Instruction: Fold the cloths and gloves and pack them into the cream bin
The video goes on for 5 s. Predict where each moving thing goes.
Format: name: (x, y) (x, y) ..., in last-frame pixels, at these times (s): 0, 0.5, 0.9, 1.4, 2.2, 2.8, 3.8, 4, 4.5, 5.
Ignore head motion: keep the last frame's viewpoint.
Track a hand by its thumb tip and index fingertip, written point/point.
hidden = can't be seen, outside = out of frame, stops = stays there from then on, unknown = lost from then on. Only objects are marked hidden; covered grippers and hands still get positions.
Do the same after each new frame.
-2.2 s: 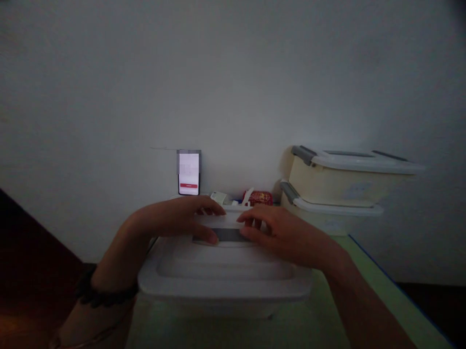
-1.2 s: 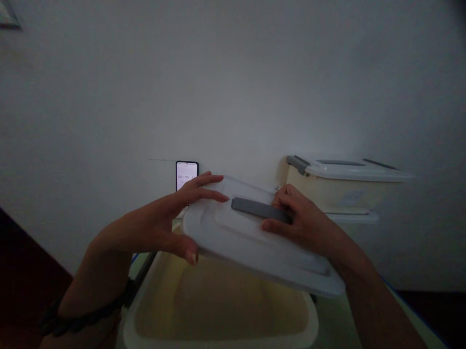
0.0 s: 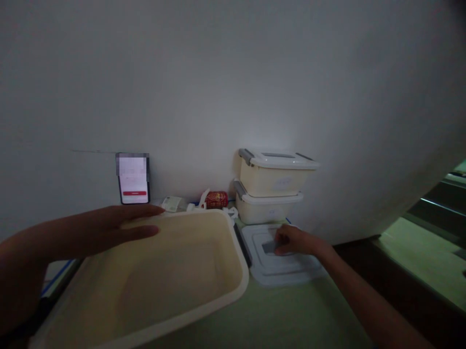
white lid with gray handle: (278, 252) (290, 276) stops
cream plastic bin: (160, 276) (159, 279) (160, 256) (251, 228) (292, 240) stops
pair of white disposable gloves: hidden hidden hidden (149, 246) (149, 246) (143, 236) (177, 251) (181, 263) (183, 250) (164, 243)
left hand: (159, 227)/(164, 214) (132, 225)/(129, 230) (127, 198)/(134, 209) (186, 201)/(196, 184) (237, 214)/(236, 206) (172, 245)/(177, 230) (160, 258)/(165, 249) (172, 274)/(176, 261) (157, 258)/(159, 253) (142, 238)/(139, 236)
right hand: (278, 250)/(279, 247) (228, 228)/(224, 223) (239, 200)/(228, 198) (295, 200)/(285, 194) (327, 206)/(316, 207) (213, 250)/(209, 237) (195, 274)/(191, 244) (190, 277)/(187, 257) (212, 247)/(201, 248) (197, 263)/(210, 228)

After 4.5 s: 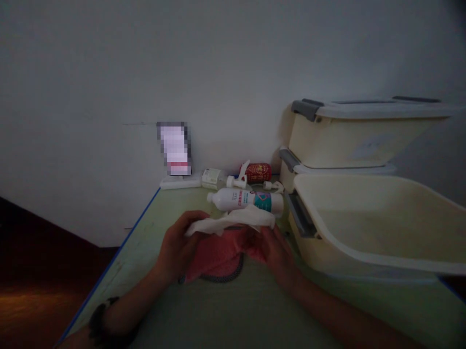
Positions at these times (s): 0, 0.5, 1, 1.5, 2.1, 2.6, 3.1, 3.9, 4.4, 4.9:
pink cloth with gray trim: (218, 254) (221, 251) (219, 262) (229, 262) (219, 268) (214, 269) (210, 271) (211, 282) (228, 248) (239, 230)
pair of white disposable gloves: (229, 221) (209, 212) (214, 224) (217, 219) (193, 213) (202, 219) (187, 217) (226, 242) (170, 247) (195, 248)
left hand: (205, 226)/(206, 221) (189, 206)/(186, 204) (211, 233)/(216, 224) (196, 217)/(196, 212) (167, 202)/(167, 196) (196, 226)/(204, 216) (205, 231)/(210, 228) (212, 247)/(222, 241) (177, 208)/(179, 210) (180, 209)/(202, 217)
right hand: (261, 222)/(246, 221) (244, 236)/(258, 202) (229, 254)/(231, 218) (252, 237)/(245, 235) (239, 248)/(236, 226) (241, 243)/(239, 222) (238, 244)/(235, 224) (226, 270)/(230, 249) (230, 257)/(221, 252) (234, 248)/(224, 233)

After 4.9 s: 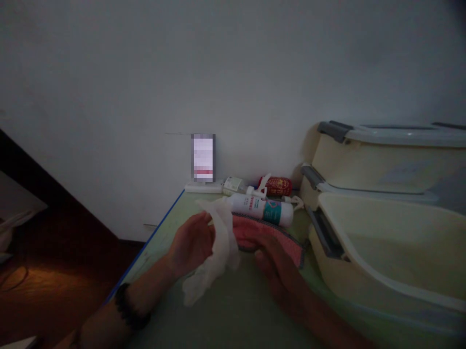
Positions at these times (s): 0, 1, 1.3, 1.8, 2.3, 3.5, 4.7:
pair of white disposable gloves: (217, 250) (248, 270) (250, 269) (250, 271) (246, 271) (236, 278) (236, 277)
left hand: (209, 212)/(226, 222) (220, 218)/(225, 215) (218, 216)/(223, 212) (218, 222)/(218, 212) (210, 217)/(210, 210) (220, 219)/(209, 198) (218, 217)/(211, 206)
right hand: (253, 256)/(244, 240) (257, 252)/(264, 270) (258, 248)/(261, 264) (263, 241)/(262, 257) (249, 262)/(245, 254) (262, 248)/(251, 276) (254, 263)/(249, 245)

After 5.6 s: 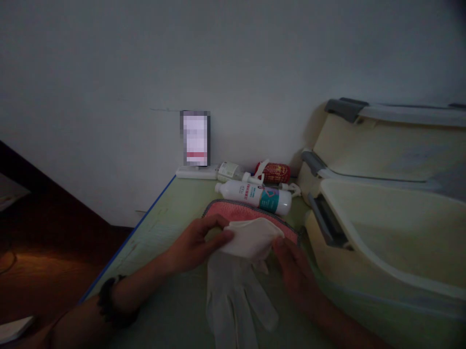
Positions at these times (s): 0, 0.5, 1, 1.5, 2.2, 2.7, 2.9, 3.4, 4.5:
pair of white disposable gloves: (237, 262) (231, 265) (233, 257) (238, 267) (236, 285) (238, 277) (238, 278) (239, 277) (254, 213)
left hand: (232, 234)/(228, 237) (218, 202)/(218, 205) (229, 226)/(226, 193) (234, 241)/(237, 209) (230, 219)/(230, 226) (239, 241)/(235, 237) (235, 239)/(233, 238) (236, 243)/(226, 236) (238, 169)/(236, 169)
right hand: (271, 236)/(259, 252) (251, 295)/(239, 302) (253, 269)/(241, 274) (254, 253)/(242, 244) (248, 261)/(244, 236) (257, 240)/(247, 242) (258, 245)/(253, 238) (258, 244)/(257, 244) (296, 174)/(286, 174)

